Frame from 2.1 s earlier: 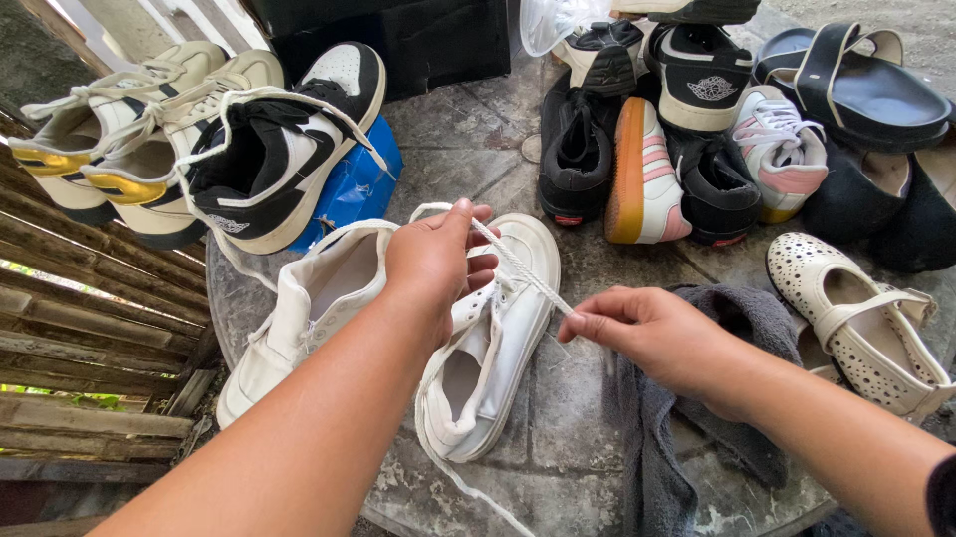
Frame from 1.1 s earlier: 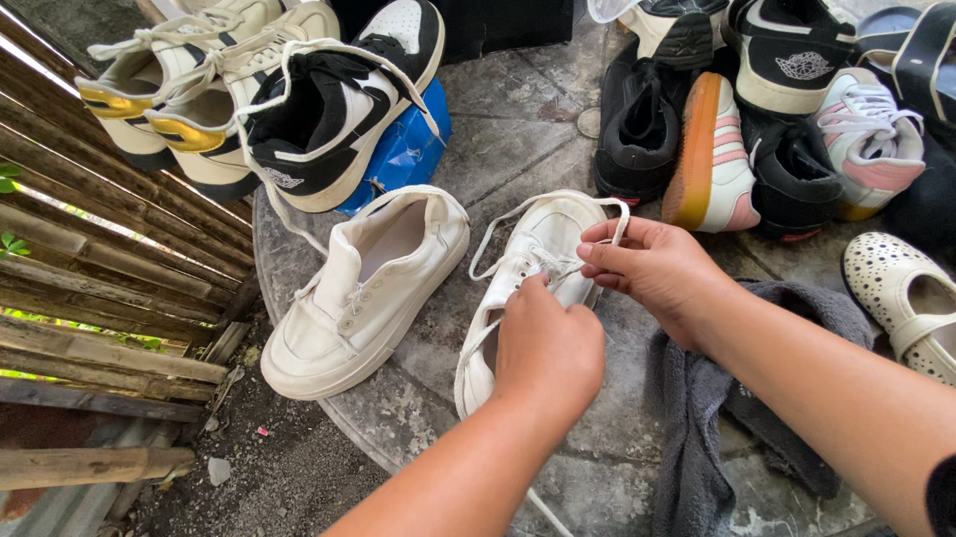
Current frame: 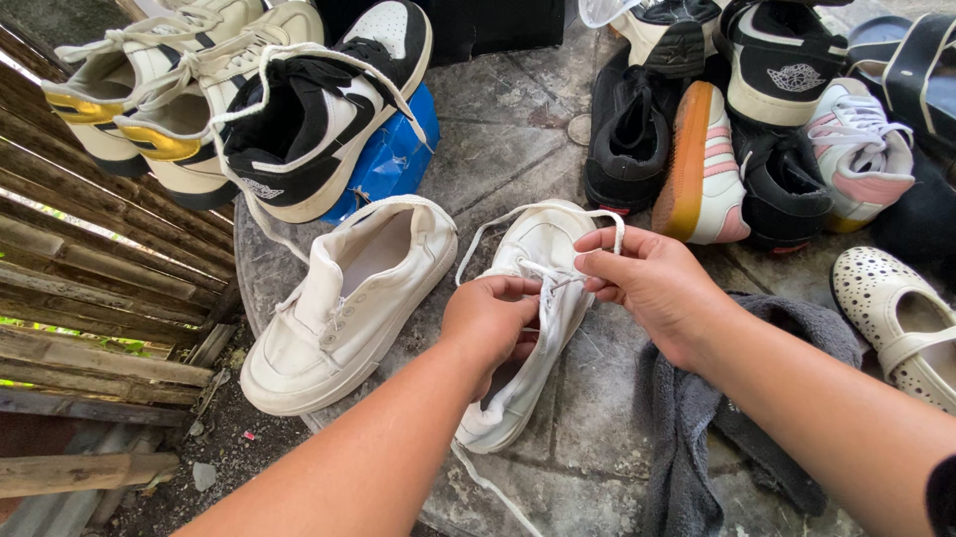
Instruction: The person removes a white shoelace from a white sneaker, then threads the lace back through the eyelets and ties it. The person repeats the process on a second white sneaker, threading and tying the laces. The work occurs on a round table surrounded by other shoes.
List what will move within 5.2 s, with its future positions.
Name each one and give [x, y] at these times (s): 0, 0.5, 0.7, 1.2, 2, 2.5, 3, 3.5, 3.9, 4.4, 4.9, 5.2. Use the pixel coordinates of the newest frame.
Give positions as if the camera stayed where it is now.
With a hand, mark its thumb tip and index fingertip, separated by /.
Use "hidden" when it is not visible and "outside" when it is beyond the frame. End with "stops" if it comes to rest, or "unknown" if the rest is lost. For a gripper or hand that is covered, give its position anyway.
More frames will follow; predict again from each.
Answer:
white sneaker being laced: [538, 321] [537, 321] [521, 323] [521, 323] [521, 323] [513, 322] [521, 324] [515, 320] [573, 319] [560, 325] [593, 343] [586, 345]
white shoelace: [556, 273] [546, 276] [525, 282] [541, 278] [523, 292] [492, 302] [527, 293] [520, 304] [583, 312] [537, 422] [677, 307] [669, 325]
left hand: [538, 299]/[546, 295] [541, 294]/[546, 300] [477, 289]/[475, 298] [389, 354]/[380, 351] [371, 339]/[363, 348] [412, 358]/[400, 341] [481, 303]/[467, 316] [508, 347]/[489, 361] [607, 373]/[579, 390] [615, 323]/[607, 347] [602, 354]/[565, 275] [571, 333]/[528, 280]
right hand: [581, 258]/[577, 249] [563, 275]/[558, 272] [571, 264]/[565, 276] [689, 251]/[702, 262] [602, 287]/[604, 305] [563, 280]/[565, 279] [521, 354]/[564, 345] [539, 325]/[558, 329] [609, 307]/[634, 306] [605, 277]/[589, 334] [785, 321]/[780, 342] [801, 393]/[825, 355]

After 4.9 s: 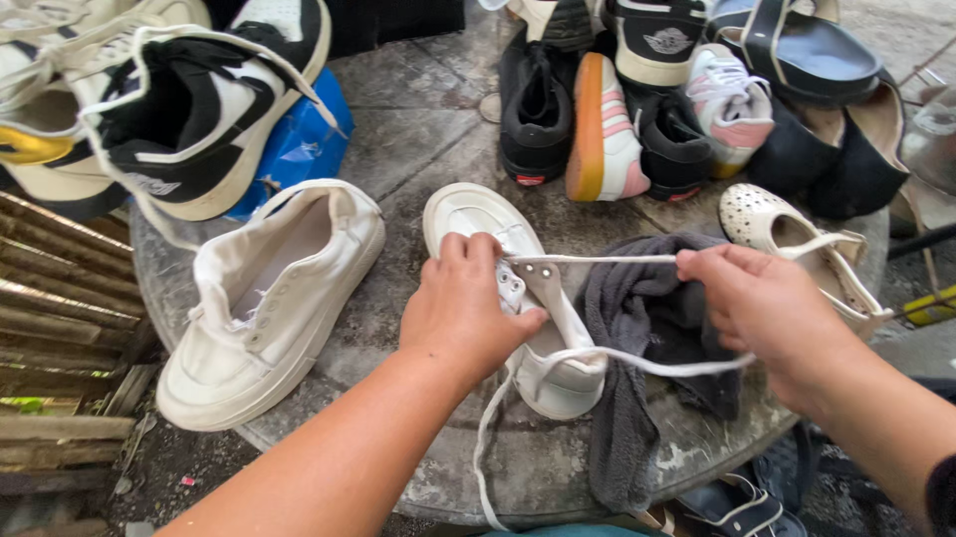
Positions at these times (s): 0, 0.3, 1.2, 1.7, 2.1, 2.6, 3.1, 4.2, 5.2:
white sneaker being laced: [526, 298] [520, 304] [524, 304] [524, 303] [522, 305] [501, 293] [490, 293] [511, 300] [512, 302]
white shoelace: [597, 261] [592, 275] [626, 275] [648, 293] [617, 305] [494, 263] [485, 263] [521, 262] [508, 273]
left hand: [536, 312]/[493, 243] [505, 298]/[459, 253] [506, 304]/[459, 260] [499, 297]/[458, 264] [492, 298]/[470, 277] [484, 289]/[475, 272] [493, 291]/[473, 271] [502, 261]/[509, 254] [491, 274]/[498, 271]
right hand: [687, 260]/[685, 280] [705, 316]/[720, 280] [875, 235]/[846, 261] outside [721, 207]/[686, 193] [514, 314]/[525, 284] [501, 289]/[515, 284] [524, 281]/[538, 290] [530, 273]/[535, 273]

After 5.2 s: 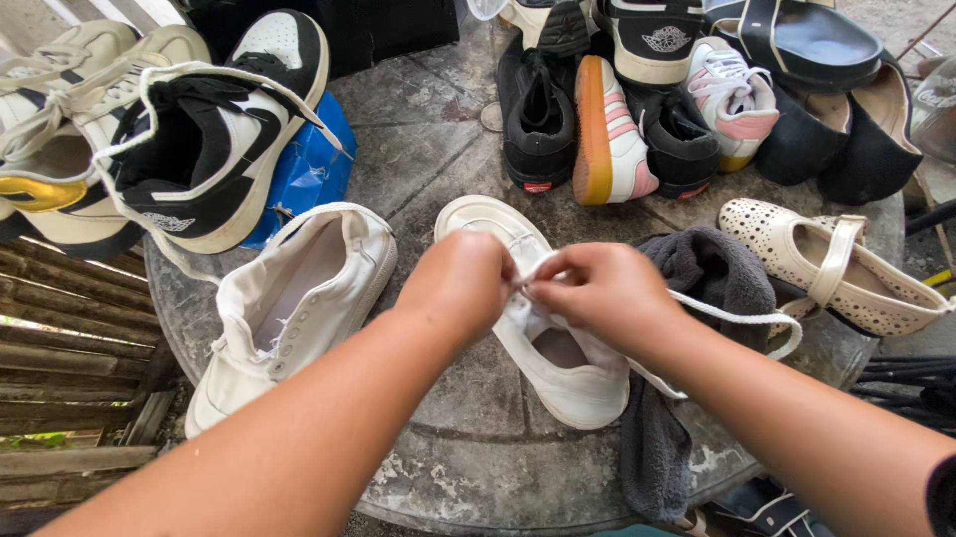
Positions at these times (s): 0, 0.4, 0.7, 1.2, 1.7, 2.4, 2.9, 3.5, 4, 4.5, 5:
white sneaker being laced: [527, 316] [535, 306] [529, 304] [525, 275] [534, 280] [542, 303] [492, 304] [482, 292] [494, 287] [474, 320] [505, 284]
white shoelace: [520, 285] [536, 281] [529, 283] [574, 257] [562, 261] [567, 263] [515, 307] [497, 309] [517, 316] [437, 327] [518, 305]
left hand: [504, 288]/[510, 283] [502, 291]/[518, 284] [501, 299]/[512, 287] [576, 332]/[571, 325] [626, 383]/[664, 350] [533, 317]/[494, 262] [483, 288]/[465, 269] [498, 333]/[459, 305] [487, 307]/[477, 325] [403, 383]/[381, 405] [511, 298]/[491, 278]
right hand: [543, 284]/[547, 283] [547, 271]/[537, 259] [528, 277]/[517, 265] [753, 125]/[738, 129] [611, 236]/[571, 206] [714, 179]/[719, 155] [519, 308]/[514, 286] [504, 285]/[515, 277] [555, 250]/[567, 244] [515, 269]/[492, 305] [525, 314]/[536, 312]

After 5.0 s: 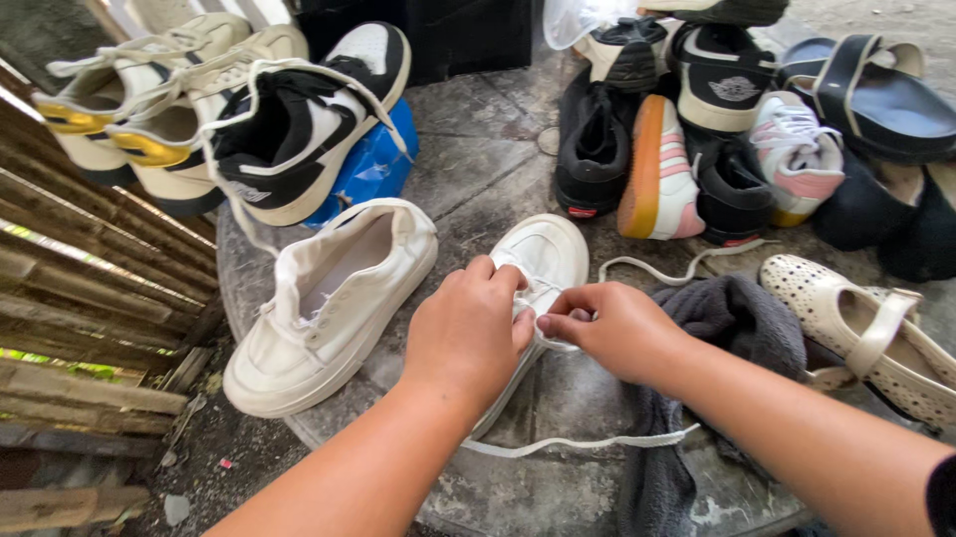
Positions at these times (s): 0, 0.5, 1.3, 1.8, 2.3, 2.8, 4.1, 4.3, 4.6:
white sneaker being laced: [530, 298] [510, 314] [508, 312] [521, 333] [493, 336] [476, 322] stops
white shoelace: [541, 321] [510, 299] [528, 293] [576, 273] [501, 272] [504, 266] [538, 228] [580, 335] [590, 355]
left hand: [531, 312]/[515, 290] [477, 356]/[455, 318] [500, 368]/[472, 352] [522, 266]/[513, 272] [497, 199]/[483, 211] [493, 181]/[489, 203] [466, 245]/[477, 267] [529, 335]/[533, 349] [535, 355]/[536, 364]
right hand: [546, 331]/[558, 330] [524, 318]/[528, 298] [555, 295]/[558, 298] [679, 244]/[688, 227] [495, 318]/[493, 305] [496, 213]/[489, 231] [793, 170]/[775, 165] [797, 149]/[774, 145] [747, 101]/[716, 130]

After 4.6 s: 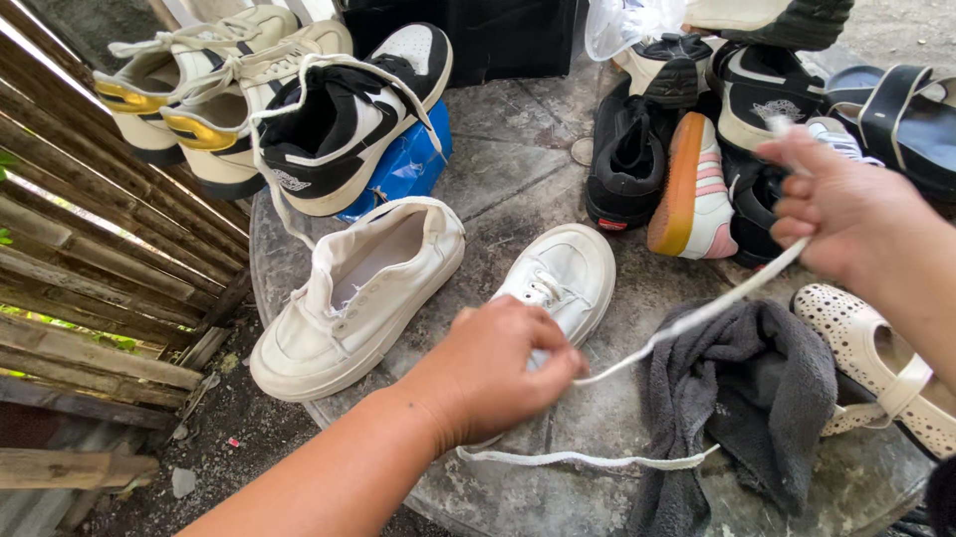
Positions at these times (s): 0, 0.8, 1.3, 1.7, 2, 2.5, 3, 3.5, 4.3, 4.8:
white sneaker being laced: [545, 306] [526, 337] [512, 346] [516, 350] [548, 338] [562, 334] stops
white shoelace: [612, 370] [572, 372] [550, 338] [513, 346] [539, 289] [611, 291] [570, 295] [611, 318] [555, 313] [564, 316]
left hand: [562, 366]/[559, 374] [509, 321]/[505, 288] [492, 304]/[506, 290] [500, 298]/[503, 288] [518, 299]/[520, 285] [527, 299]/[527, 282] [535, 298]/[542, 267] [529, 301]/[543, 269] [527, 312]/[526, 288] [523, 309]/[531, 288]
right hand: [793, 131]/[757, 157] [523, 290]/[536, 295] [538, 281]/[551, 278] [509, 311]/[526, 305] [536, 297]/[541, 303] [943, 315]/[938, 328] [598, 298]/[613, 305] [789, 386]/[810, 406] [566, 317]/[578, 327] [590, 345]/[601, 359]

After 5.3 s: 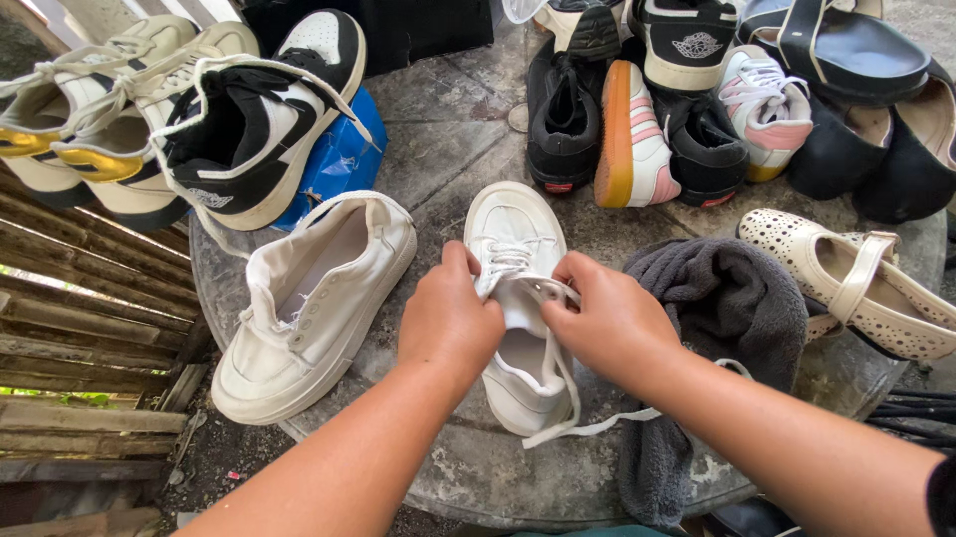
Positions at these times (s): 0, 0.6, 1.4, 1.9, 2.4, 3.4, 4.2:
white shoelace: [526, 283] [543, 297] [530, 290] [512, 278] [505, 277] [596, 306] [554, 293]
left hand: [485, 301]/[467, 270] [526, 303]/[515, 259] [553, 304]/[517, 354] [510, 284]/[524, 321] [494, 301]/[507, 334] [575, 337]/[558, 343] [487, 309]/[487, 318]
right hand: [550, 310]/[563, 294] [528, 332]/[558, 292] [562, 324]/[562, 311] [506, 340]/[514, 333] [516, 312]/[533, 302] [637, 275]/[648, 308] [653, 265]/[654, 289]

